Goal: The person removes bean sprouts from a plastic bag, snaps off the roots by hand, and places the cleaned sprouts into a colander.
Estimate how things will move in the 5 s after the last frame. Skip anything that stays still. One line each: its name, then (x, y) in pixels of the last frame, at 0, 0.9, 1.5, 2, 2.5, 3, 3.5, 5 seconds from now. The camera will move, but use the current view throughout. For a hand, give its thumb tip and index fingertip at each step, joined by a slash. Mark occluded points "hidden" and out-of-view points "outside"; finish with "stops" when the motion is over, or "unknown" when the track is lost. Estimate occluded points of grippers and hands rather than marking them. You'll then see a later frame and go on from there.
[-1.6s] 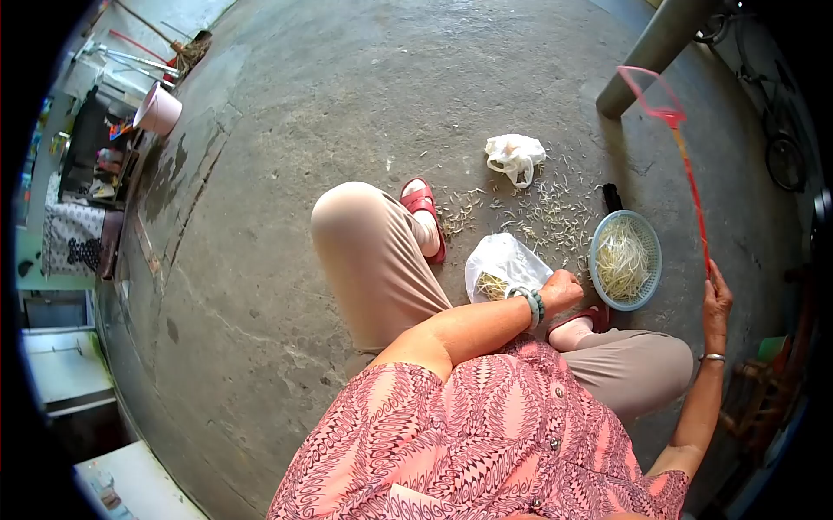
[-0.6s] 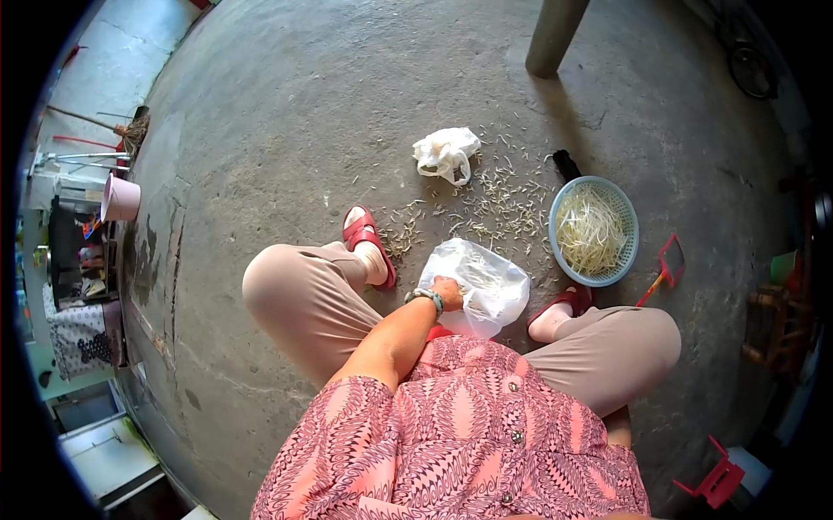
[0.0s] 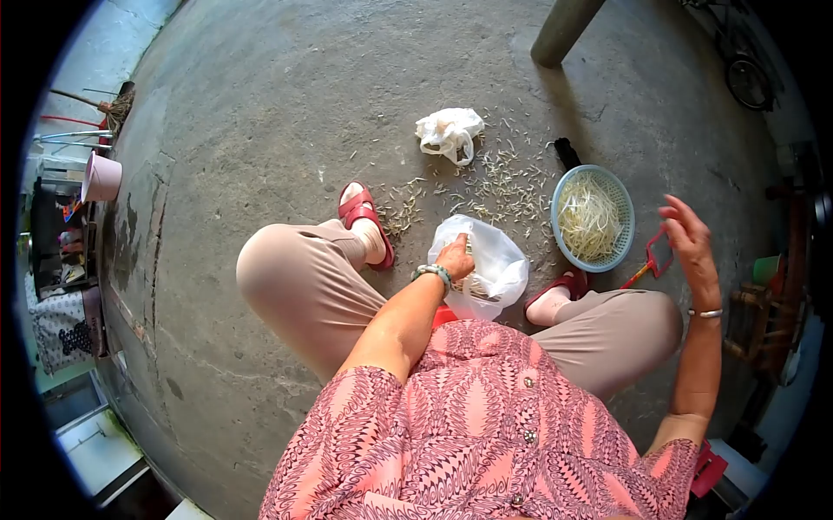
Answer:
translucent plastic bag of bean sprouts: (482, 266) (476, 263) (473, 261) (472, 263) (453, 249) (458, 239) (459, 243) (467, 236)
left hand: (466, 258)/(464, 242) (455, 262)/(453, 243) (459, 254)/(459, 227) (458, 255)/(459, 232) (435, 242)/(430, 221) (482, 273)/(488, 261) (472, 270)/(476, 251) (465, 261)/(468, 252)
right hand: (671, 219)/(668, 198) (521, 220)/(513, 214) (511, 282)/(499, 265) (517, 275)/(517, 274) (510, 265)/(512, 258) (523, 255)/(520, 250) (521, 266)/(522, 267) (535, 252)/(534, 252)

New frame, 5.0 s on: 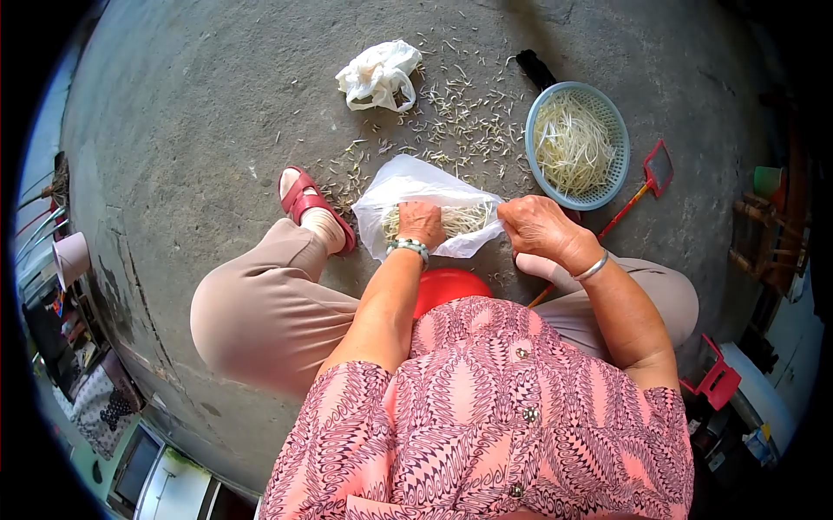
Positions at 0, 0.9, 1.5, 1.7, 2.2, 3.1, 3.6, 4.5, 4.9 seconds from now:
translucent plastic bag of bean sprouts: (427, 205) (425, 214) (438, 223) (442, 228) (482, 242) stops
handful of bean sprouts: hidden hidden (404, 234) (406, 249) (443, 288) (444, 183) (453, 202) (465, 216) (464, 223)
left hand: (433, 227)/(434, 214) (435, 231)/(434, 222) (437, 240)/(436, 235) (428, 242)/(417, 239) (464, 296)/(479, 297) (461, 159)/(474, 160) (482, 195)/(490, 171) (500, 232)/(502, 214) (483, 224)/(506, 206)
right hand: (512, 223)/(510, 222) (518, 240)/(512, 235) (529, 239)/(523, 232) (529, 238)/(520, 233) (532, 256)/(518, 230) (549, 245)/(542, 239) (531, 243)/(536, 216) (547, 215)/(541, 213) (551, 186)/(537, 189)

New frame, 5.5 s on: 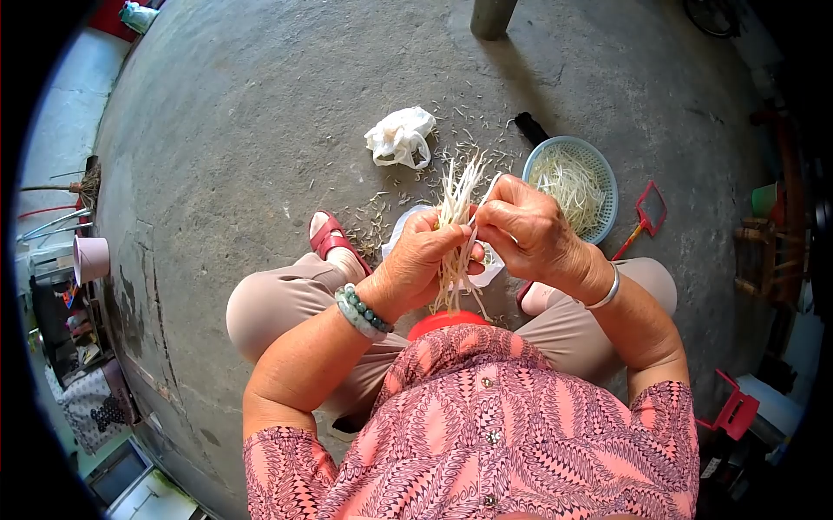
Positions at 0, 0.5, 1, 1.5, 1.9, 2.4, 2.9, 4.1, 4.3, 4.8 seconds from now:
right hand: (483, 232)/(489, 225) (521, 169)/(520, 157) (503, 192)/(499, 193) (508, 167)/(512, 184) (500, 186)/(498, 193) (504, 184)/(504, 179) (495, 189)/(494, 189) (488, 205)/(487, 199) (497, 197)/(493, 190) (497, 183)/(499, 174)

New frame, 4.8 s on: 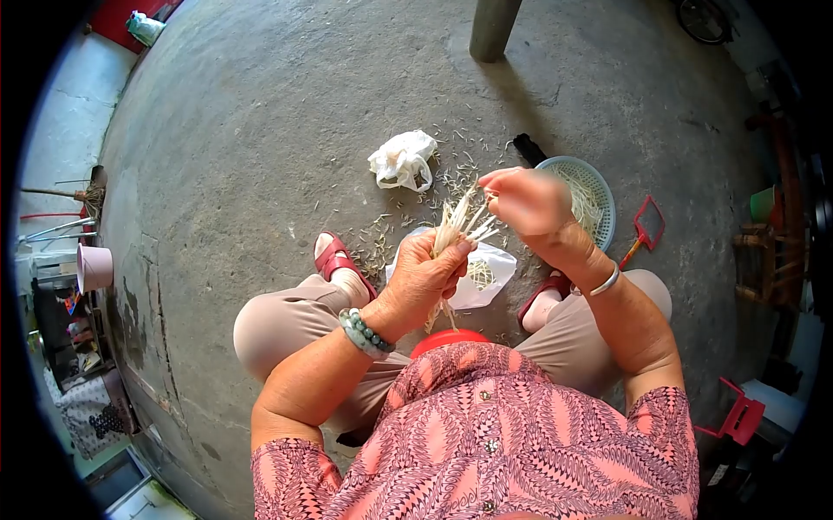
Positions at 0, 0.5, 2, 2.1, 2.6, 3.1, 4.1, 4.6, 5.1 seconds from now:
left hand: (471, 242)/(470, 251) (468, 243)/(474, 252) (475, 254)/(481, 256) (476, 255)/(483, 256) (473, 257)/(478, 263) (473, 253)/(478, 264) (460, 240)/(467, 241) (459, 240)/(469, 246) (465, 237)/(467, 230)
right hand: (494, 207)/(496, 199) (504, 200)/(496, 182) (480, 239)/(481, 233) (479, 243)/(480, 240) (492, 233)/(494, 235) (497, 216)/(500, 215) (485, 239)/(489, 235) (511, 202)/(509, 196) (482, 278)/(474, 267)

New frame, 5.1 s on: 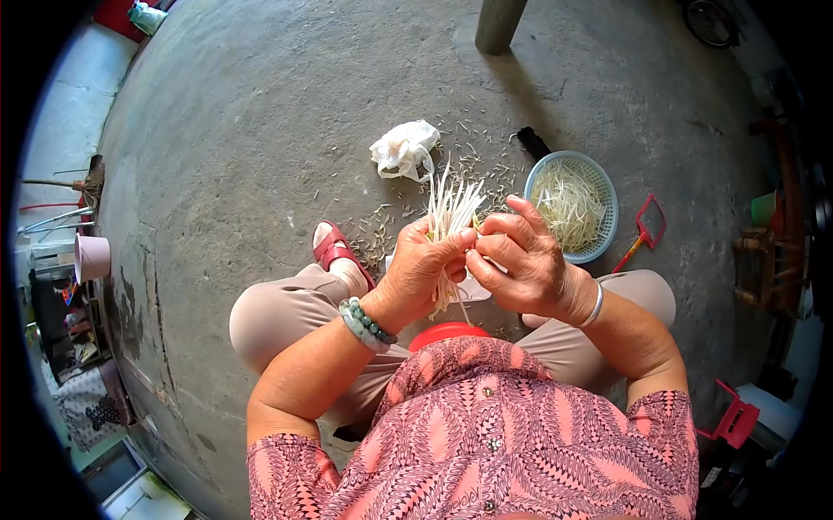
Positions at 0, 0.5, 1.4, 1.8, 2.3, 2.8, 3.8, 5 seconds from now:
handful of bean sprouts: (445, 230) (432, 223) (459, 233) (469, 242) (459, 233) (458, 235) (464, 240) (472, 247)
left hand: (472, 227)/(473, 220) (457, 219)/(452, 215) (482, 239)/(486, 226) (490, 258)/(495, 244) (476, 236)/(484, 238) (478, 240)/(484, 238) (481, 248)/(489, 257) (490, 255)/(488, 271)
right hand: (487, 270)/(480, 259) (483, 258)/(491, 245) (515, 185)/(507, 173) (504, 202)/(496, 206) (510, 201)/(513, 200) (500, 224)/(500, 210) (507, 212)/(503, 206) (503, 230)/(494, 227)

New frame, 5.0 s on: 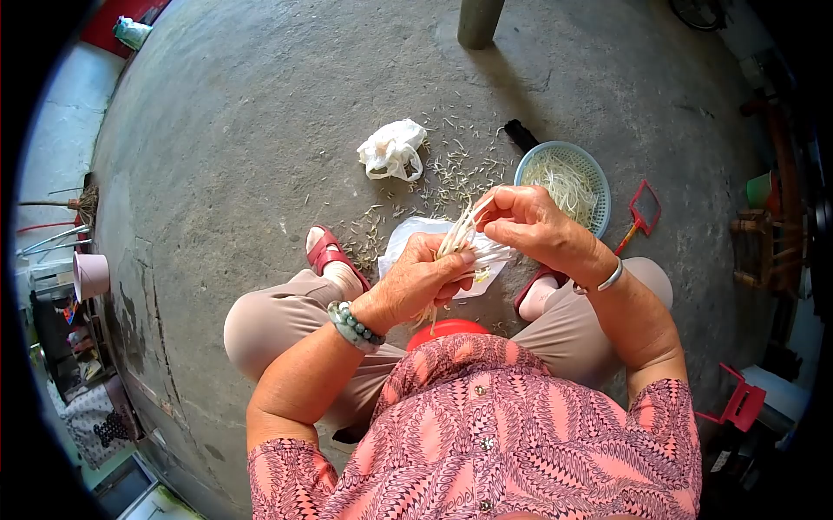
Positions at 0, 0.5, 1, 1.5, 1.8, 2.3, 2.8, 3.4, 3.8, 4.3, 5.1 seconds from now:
left hand: (473, 252)/(473, 268) (468, 244)/(474, 263) (470, 247)/(474, 269) (473, 251)/(475, 270) (473, 251)/(476, 268) (470, 248)/(469, 275) (473, 250)/(474, 274) (473, 249)/(472, 276) (476, 258)/(474, 285) (483, 257)/(480, 284) (475, 253)/(475, 271)
right hand: (486, 226)/(478, 223) (484, 228)/(483, 227) (480, 228)/(477, 218) (488, 214)/(491, 211) (483, 234)/(483, 228) (486, 222)/(476, 218) (492, 214)/(482, 201) (502, 189)/(488, 169) (476, 236)/(472, 221) (476, 234)/(474, 236) (496, 189)/(498, 188)

